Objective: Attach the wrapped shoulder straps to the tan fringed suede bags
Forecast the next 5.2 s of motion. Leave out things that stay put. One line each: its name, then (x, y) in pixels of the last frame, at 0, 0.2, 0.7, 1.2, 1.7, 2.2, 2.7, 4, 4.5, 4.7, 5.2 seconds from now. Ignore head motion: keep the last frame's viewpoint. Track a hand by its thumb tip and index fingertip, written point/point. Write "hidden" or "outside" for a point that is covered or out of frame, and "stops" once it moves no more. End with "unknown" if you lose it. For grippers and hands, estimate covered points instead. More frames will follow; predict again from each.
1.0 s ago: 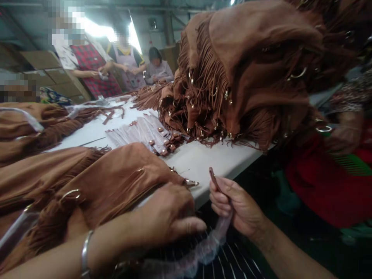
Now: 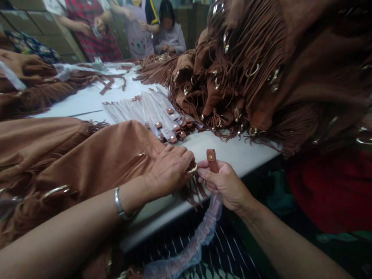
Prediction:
tan fringed suede bag: (108, 163) (109, 161) (105, 162) (101, 160) (101, 162) (101, 163) (99, 163) stops
plastic-wrapped shoulder strap: (196, 244) (198, 242) (192, 241) (194, 240) (195, 234) (198, 250) (195, 253) (192, 256) (189, 253) (189, 247) (188, 257)
left hand: (192, 171)/(190, 166) (188, 176)/(189, 166) (190, 163)/(187, 161) (194, 181)/(189, 167) (193, 188)/(188, 172) (196, 184)/(193, 168) (196, 184)/(190, 171) (196, 184)/(188, 172) (193, 186)/(189, 176) (197, 183)/(187, 174) (193, 180)/(187, 175)
right hand: (197, 169)/(198, 168) (192, 180)/(195, 177) (187, 178)/(192, 177) (192, 171)/(196, 172) (192, 167)/(197, 176) (196, 167)/(200, 176) (205, 187)/(209, 197) (193, 181)/(200, 189) (193, 174)/(200, 180) (192, 174)/(202, 184) (190, 174)/(197, 181)

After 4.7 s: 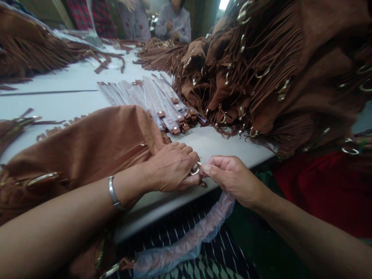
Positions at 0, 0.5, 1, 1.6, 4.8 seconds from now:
plastic-wrapped shoulder strap: (196, 236) (194, 247) (195, 239) (187, 233) (24, 46)
right hand: (201, 165)/(208, 176) (199, 166)/(203, 173) (202, 163)/(206, 173) (207, 168)/(208, 177) (141, 109)/(142, 113)

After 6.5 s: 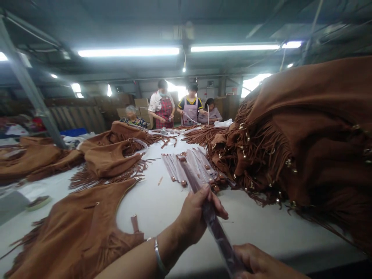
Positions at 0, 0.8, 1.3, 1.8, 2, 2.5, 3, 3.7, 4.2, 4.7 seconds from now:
tan fringed suede bag: (78, 232) (78, 232) (78, 232) (78, 232) (79, 232) (83, 222) (89, 219) (94, 216) stops
plastic-wrapped shoulder strap: (212, 221) (210, 226) (204, 231) (198, 236) (204, 258) (186, 251) (173, 263) (174, 257) (181, 256) (172, 259)
left hand: (207, 184)/(211, 198) (201, 196)/(208, 209) (197, 201)/(216, 214) (174, 248)/(180, 230) (143, 248)/(142, 231) (139, 227)/(133, 230) (142, 238)/(134, 231) (141, 240)/(135, 232) (143, 247)/(137, 240) (142, 241)/(138, 235)

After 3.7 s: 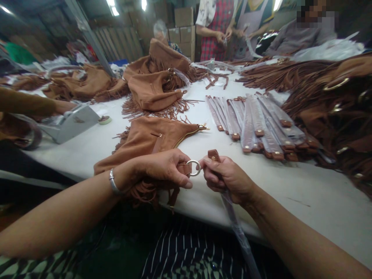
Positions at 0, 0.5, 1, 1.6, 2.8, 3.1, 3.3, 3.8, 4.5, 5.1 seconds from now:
tan fringed suede bag: (141, 147) (142, 147) (142, 145) (145, 149) (152, 152) (150, 150) (150, 149) (149, 151) (152, 150) (152, 149)
plastic-wrapped shoulder strap: (237, 229) (248, 231) (234, 229) (231, 241) (301, 251) (274, 247) (269, 254) outside (297, 186) (291, 207)
left hand: (193, 189)/(184, 175) (194, 195)/(186, 183) (193, 189)/(186, 178) (198, 188)/(192, 177) (212, 178)/(199, 174) (209, 175)/(199, 174) (208, 172)/(198, 173) (208, 175)/(197, 173) (207, 178)/(196, 173) (206, 178)/(196, 173)
right hand: (203, 158)/(200, 167) (201, 157)/(201, 169) (193, 160)/(198, 170) (201, 162)/(200, 170) (223, 182)/(237, 188) (223, 175)/(225, 188) (230, 187)/(230, 203) outside (216, 182)/(221, 190) (214, 185)/(221, 192)

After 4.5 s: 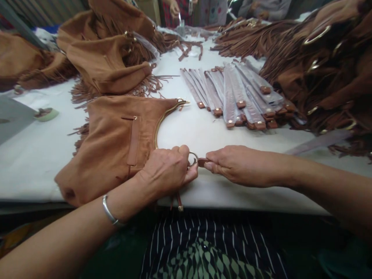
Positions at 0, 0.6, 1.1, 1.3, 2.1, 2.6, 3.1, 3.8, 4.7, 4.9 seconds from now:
tan fringed suede bag: (113, 143) (114, 142) (113, 141) (113, 142) (111, 145) (112, 144) (117, 139) (119, 137) (126, 134) (127, 135)
plastic-wrapped shoulder strap: (291, 153) (285, 176) (290, 181) (284, 178) (282, 203) (302, 214) (294, 183) (280, 182) (280, 160) (273, 170)
left hand: (195, 162)/(182, 159) (194, 163)/(182, 159) (198, 165)/(185, 159) (196, 163)/(183, 162) (199, 166)/(191, 165) (200, 170)/(193, 167) (197, 178)/(193, 173) (197, 161)/(192, 161) (194, 169)/(193, 167) (198, 171)/(193, 162)
right hand: (206, 165)/(211, 171) (204, 169)/(211, 174) (204, 166)/(212, 170) (205, 169)/(210, 171) (208, 174)/(213, 178) (208, 177)/(217, 183) (206, 184)/(218, 188) (206, 162)/(210, 165) (205, 163)/(210, 168) (206, 166)/(216, 173)

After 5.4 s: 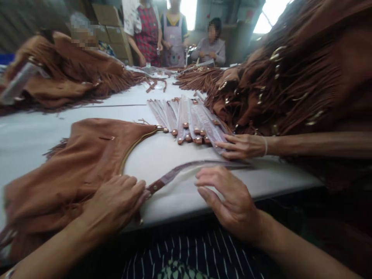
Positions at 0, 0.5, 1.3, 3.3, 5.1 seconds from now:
tan fringed suede bag: (78, 174) (90, 165) (90, 165) (90, 165) (111, 154)
plastic-wrapped shoulder strap: (195, 164) (222, 187) (199, 178) (210, 171) (210, 139)
left hand: (149, 194)/(143, 196) (209, 183)/(199, 184) (207, 169)/(204, 178) (194, 127)/(201, 154) (161, 117)/(159, 117)
right hand: (202, 190)/(196, 189) (237, 180)/(225, 183) (244, 164)/(241, 157) (215, 145)/(198, 158) (188, 133)/(188, 142)

